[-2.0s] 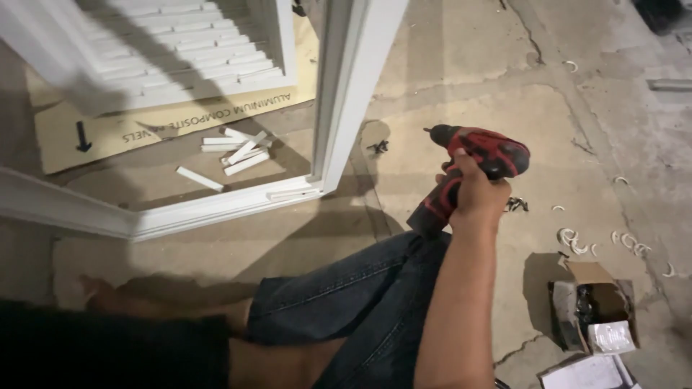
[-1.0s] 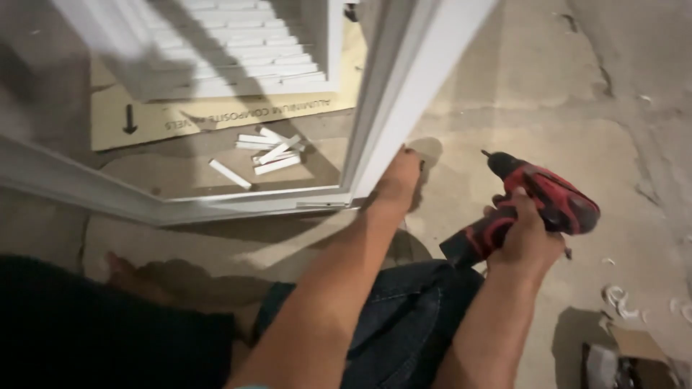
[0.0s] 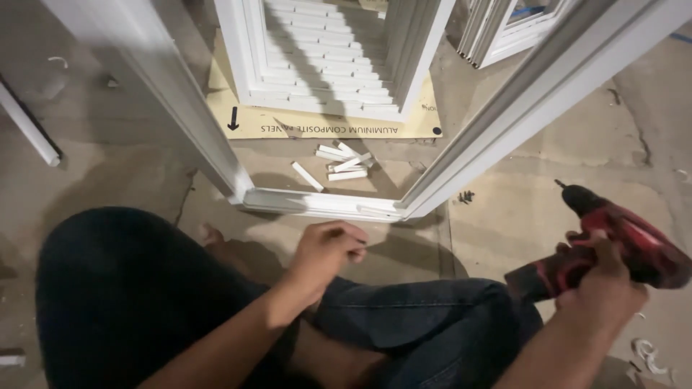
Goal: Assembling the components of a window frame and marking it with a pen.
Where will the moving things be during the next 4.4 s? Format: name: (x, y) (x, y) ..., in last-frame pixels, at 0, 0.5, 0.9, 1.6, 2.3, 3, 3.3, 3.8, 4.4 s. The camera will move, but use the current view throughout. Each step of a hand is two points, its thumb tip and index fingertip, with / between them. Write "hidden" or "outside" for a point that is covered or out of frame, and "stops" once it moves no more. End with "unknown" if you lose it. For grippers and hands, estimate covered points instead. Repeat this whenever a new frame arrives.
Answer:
red and black cordless drill: (614, 240) (558, 298) (492, 366) (429, 319) (456, 302) (427, 315) (405, 315) (391, 310) (372, 277)
small black screw: (360, 249) (351, 247) (348, 263) (337, 226) (383, 209) (348, 220) (336, 227) (324, 228) (309, 223)
short white plastic strip: (351, 163) (351, 163) (351, 163) (351, 163) (360, 167) (325, 204) (331, 216) (330, 221) (323, 214)
left hand: (356, 240)/(364, 241) (342, 242)/(350, 239) (333, 255)/(346, 254) (337, 225)/(347, 233) (352, 170)/(357, 165) (318, 211)/(322, 203) (324, 218)/(328, 209) (317, 225)/(329, 217) (307, 228)/(323, 210)

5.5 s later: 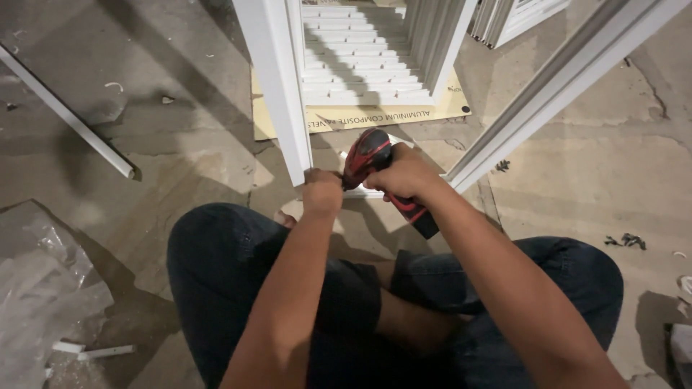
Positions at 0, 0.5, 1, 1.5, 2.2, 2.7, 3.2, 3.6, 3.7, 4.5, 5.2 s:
red and black cordless drill: (373, 162) (374, 155) (364, 158) (361, 154) (362, 155) (360, 154) (362, 155) (357, 156) (357, 156) (348, 159) (348, 157)
left hand: (334, 180)/(336, 180) (334, 185)/(326, 200) (336, 181)/(330, 196) (336, 181)/(328, 193) (333, 184)/(331, 192) (333, 184)/(334, 190) (336, 186)/(332, 196) (335, 186)/(334, 198) (335, 186)/(334, 197) (334, 190)/(324, 194) (334, 191)/(330, 200)
right hand: (368, 181)/(382, 175) (369, 177)/(372, 170) (361, 180)/(377, 167) (360, 178)/(374, 165) (362, 179)/(371, 170) (359, 179)/(367, 172) (361, 180)/(368, 173) (358, 180)/(367, 171) (358, 180)/(367, 172) (363, 182)/(365, 172) (366, 181)/(360, 161)

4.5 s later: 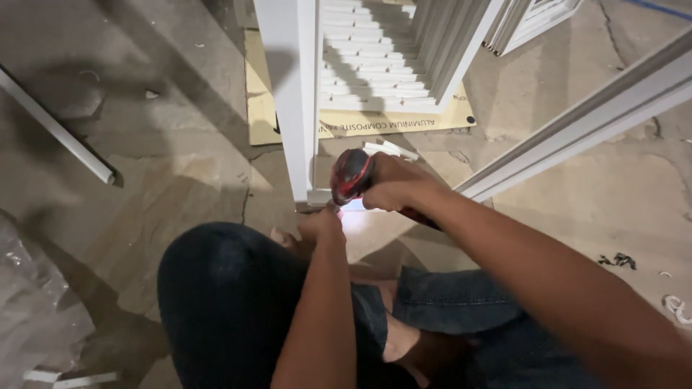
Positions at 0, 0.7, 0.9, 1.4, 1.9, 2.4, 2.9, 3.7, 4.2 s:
red and black cordless drill: (354, 176) (353, 173) (351, 172) (357, 169) (345, 169) (413, 160) (511, 204) (502, 207) (503, 209)
left hand: (332, 200)/(320, 202) (332, 201)/(327, 210) (332, 200)/(327, 208) (332, 200)/(324, 205) (328, 203)/(317, 206) (327, 197)/(310, 201) (336, 201)/(335, 196) (335, 204)/(339, 205) (327, 206)/(328, 199)
right hand: (370, 203)/(371, 190) (372, 200)/(366, 178) (371, 198)/(367, 172) (375, 195)/(372, 174) (372, 190)/(367, 175) (415, 194)/(408, 167) (497, 227)/(495, 213) (487, 233)/(485, 222) (483, 234)/(484, 227)

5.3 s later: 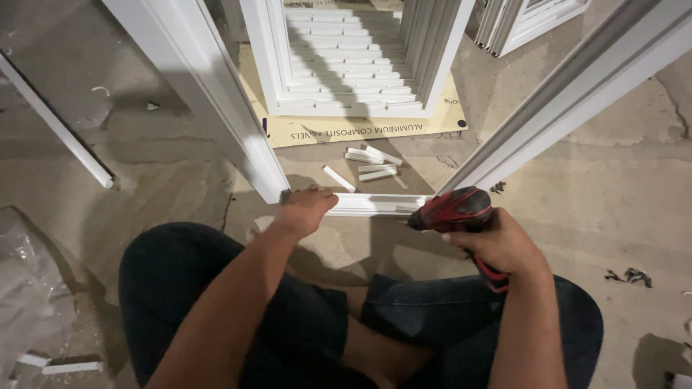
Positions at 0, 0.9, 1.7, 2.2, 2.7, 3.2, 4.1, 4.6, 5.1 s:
red and black cordless drill: (458, 214) (549, 220) (522, 226) stops
left hand: (318, 209)/(331, 204) (300, 214)/(293, 208) (306, 214)/(292, 215) (308, 215)/(290, 216) (307, 212)/(285, 214) (311, 213)/(290, 213) (356, 217)/(353, 204) (337, 213)/(332, 204) (349, 193)/(348, 191)
right hand: (447, 239)/(451, 228) (530, 228)/(548, 214) (361, 226)/(370, 210) (316, 216)/(319, 215) (323, 216)/(329, 209) (332, 217)/(337, 206) (422, 209)/(426, 203) (418, 213)/(424, 202) (387, 181)/(381, 176)

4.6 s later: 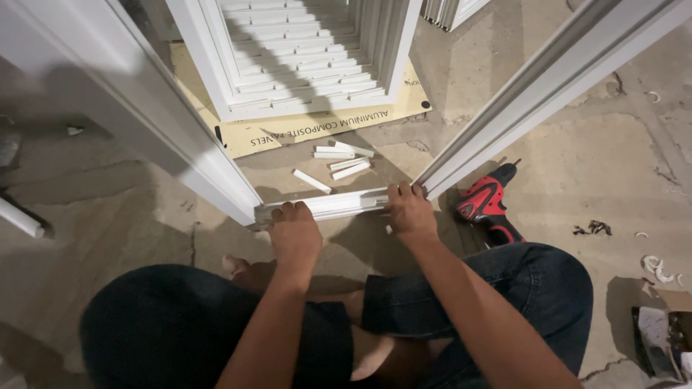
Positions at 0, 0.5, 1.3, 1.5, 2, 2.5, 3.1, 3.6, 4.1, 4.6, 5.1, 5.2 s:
short white plastic strip: (350, 171) (345, 180) (386, 201) (383, 204) (376, 199) (374, 197) (375, 194) (374, 192) (367, 189) (340, 199) stops
short white plastic strip: (347, 164) (347, 164) (347, 164) (347, 164) (347, 164) (347, 164) (347, 164) (347, 164) (347, 164) (349, 163) (344, 215) (341, 222)
left hand: (306, 220)/(299, 211) (316, 199)/(314, 196) (349, 201)/(349, 195) (349, 206)/(348, 199) (349, 210)/(343, 194) (350, 210)/(345, 201) (350, 210)/(347, 203) (350, 210)/(347, 201) (338, 207)/(328, 188) (302, 222)/(292, 220) (315, 219)/(311, 197) (321, 225)/(322, 212)
right hand: (388, 206)/(393, 195) (353, 179)/(346, 174) (410, 209)/(412, 198) (413, 210)/(418, 201) (386, 208)/(388, 194) (383, 207)/(388, 194) (382, 205)/(384, 192) (383, 207)/(385, 194) (384, 209)/(386, 190) (365, 173)/(364, 158) (359, 211)/(362, 202) (354, 228)/(358, 219)

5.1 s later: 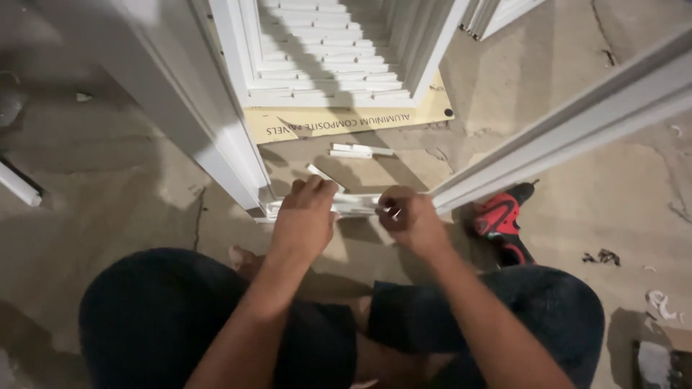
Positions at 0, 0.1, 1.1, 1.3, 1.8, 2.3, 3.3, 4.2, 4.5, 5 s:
short white plastic strip: (390, 200) (390, 200) (390, 200) (405, 197) (437, 189) (417, 193) (420, 197) (401, 199) hidden hidden
short white plastic strip: (359, 212) (355, 219) (354, 207) (357, 207) (348, 207) (343, 209) stops
left hand: (333, 214)/(330, 190) (337, 220)/(339, 207) (330, 205)/(330, 203) (331, 206)/(330, 201) (313, 202)/(313, 198) (309, 206)/(306, 205) (318, 211)/(313, 209) stops
right hand: (378, 210)/(382, 201) (370, 227)/(375, 218) (374, 216)/(378, 206) (381, 216)/(387, 204) (410, 215)/(418, 196) (399, 216)/(408, 197) (401, 212)/(405, 197) (377, 225)/(385, 199) (368, 225)/(370, 204) (376, 222)/(377, 199)

